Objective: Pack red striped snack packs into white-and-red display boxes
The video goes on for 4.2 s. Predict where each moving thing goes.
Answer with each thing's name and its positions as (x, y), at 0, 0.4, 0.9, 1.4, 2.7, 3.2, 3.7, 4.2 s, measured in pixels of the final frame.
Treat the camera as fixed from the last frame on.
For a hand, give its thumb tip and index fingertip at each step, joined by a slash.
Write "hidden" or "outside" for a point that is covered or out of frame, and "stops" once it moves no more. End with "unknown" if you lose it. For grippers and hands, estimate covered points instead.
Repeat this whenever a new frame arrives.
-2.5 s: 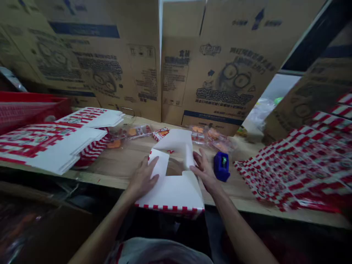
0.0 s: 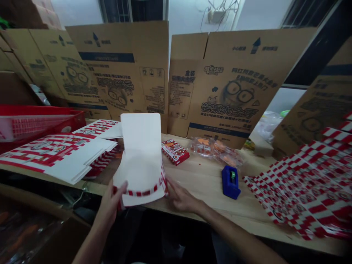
white-and-red display box: (142, 170) (140, 163) (141, 159) (152, 159) (167, 153) stops
small stack of red striped snack packs: (175, 151) (175, 151) (172, 144) (193, 147) (208, 199) (214, 205) stops
left hand: (126, 180)/(124, 173) (124, 185)/(120, 181) (126, 190)/(121, 185) (137, 179)/(134, 175) unknown
right hand: (173, 203)/(164, 176) (177, 150)/(180, 146) (171, 146)/(175, 149) (197, 148)/(197, 150) (223, 196)/(221, 190) unknown

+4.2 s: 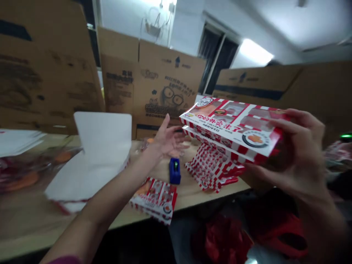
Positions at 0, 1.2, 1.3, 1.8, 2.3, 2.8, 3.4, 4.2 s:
small stack of red striped snack packs: (156, 199) (150, 209) (151, 208) (145, 178) (146, 183) (140, 183) (142, 185) (138, 183)
small stack of red striped snack packs: (231, 128) (152, 194) (154, 194) (148, 197) (148, 199) (141, 199) stops
left hand: (168, 115)/(185, 129) (139, 176)/(142, 184) (139, 177)/(142, 184) (127, 212)/(117, 184) (130, 213)/(121, 185) (131, 212)/(120, 185) (133, 212)/(119, 186) (133, 217)/(115, 186)
right hand: (242, 161)/(266, 120) (174, 196)/(169, 198) (170, 195)/(166, 198) (163, 215)/(163, 183) (161, 216)/(158, 192) (157, 211)/(151, 171) (154, 205)/(146, 181) (150, 214)/(143, 176)

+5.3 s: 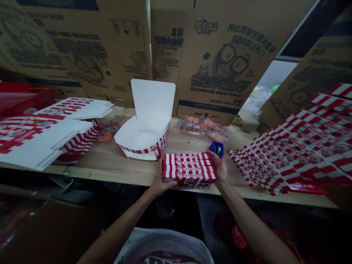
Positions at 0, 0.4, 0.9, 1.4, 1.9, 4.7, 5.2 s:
small stack of red striped snack packs: (188, 159) (188, 159) (188, 159) (184, 160) (185, 161) (151, 141) (155, 134)
small stack of red striped snack packs: (190, 174) (190, 173) (190, 173) (186, 174) (186, 175) (146, 150) (154, 147)
left hand: (177, 182)/(162, 156) (176, 182)/(161, 157) (176, 183)/(164, 157) (175, 181)/(163, 157) (174, 182)/(164, 157) (148, 168)/(156, 170) unknown
right hand: (226, 153)/(207, 150) (226, 153)/(205, 152) (223, 151)/(205, 147) (199, 184)/(192, 149) (198, 182)/(185, 155) (145, 148)/(152, 141) (162, 127)/(167, 114)

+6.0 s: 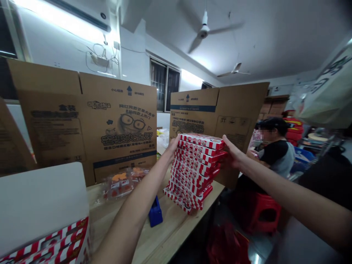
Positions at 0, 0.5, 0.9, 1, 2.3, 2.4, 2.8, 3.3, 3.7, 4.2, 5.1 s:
small stack of red striped snack packs: (49, 242) (49, 242) (49, 242) (49, 242) (49, 242) (49, 242) (49, 242) (45, 256) outside outside outside
small stack of red striped snack packs: (65, 257) (65, 257) (65, 257) (65, 257) (65, 257) (65, 257) (65, 257) outside outside outside hidden
thick stack of red striped snack packs: (200, 147) (204, 144) (165, 195) (149, 235) (136, 250) (136, 249) (136, 252) (139, 253) (139, 250) (142, 241) (34, 235)

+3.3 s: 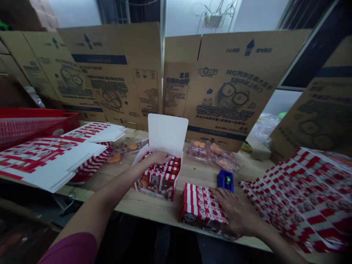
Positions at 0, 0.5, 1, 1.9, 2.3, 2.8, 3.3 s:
small stack of red striped snack packs: (163, 163) (160, 168) (159, 172) (160, 176) stops
small stack of red striped snack packs: (158, 176) (157, 179) (156, 182) (155, 188) stops
thick stack of red striped snack packs: (208, 209) (207, 207) (213, 204) (164, 150) stops
left hand: (172, 156)/(169, 153) (149, 202)/(163, 169) (159, 192)/(161, 167) (161, 192)/(161, 169) stops
right hand: (225, 222)/(210, 190) (221, 219)/(209, 187) (224, 212)/(215, 181) (169, 151)/(161, 137) stops

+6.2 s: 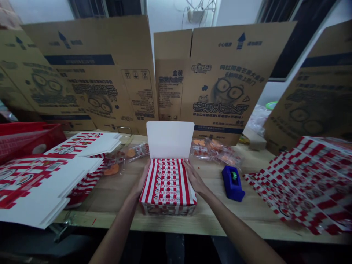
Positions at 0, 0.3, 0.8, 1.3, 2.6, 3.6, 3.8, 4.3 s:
white-and-red display box: (169, 176) (170, 176) (172, 177) (172, 179) (174, 187) (175, 188) stops
right hand: (188, 169)/(183, 160) (182, 172)/(180, 163) (187, 169)/(182, 164) (187, 167)/(185, 158) (191, 209)/(184, 185) (193, 200)/(183, 189) (196, 199)/(184, 190) (199, 194)/(186, 190)

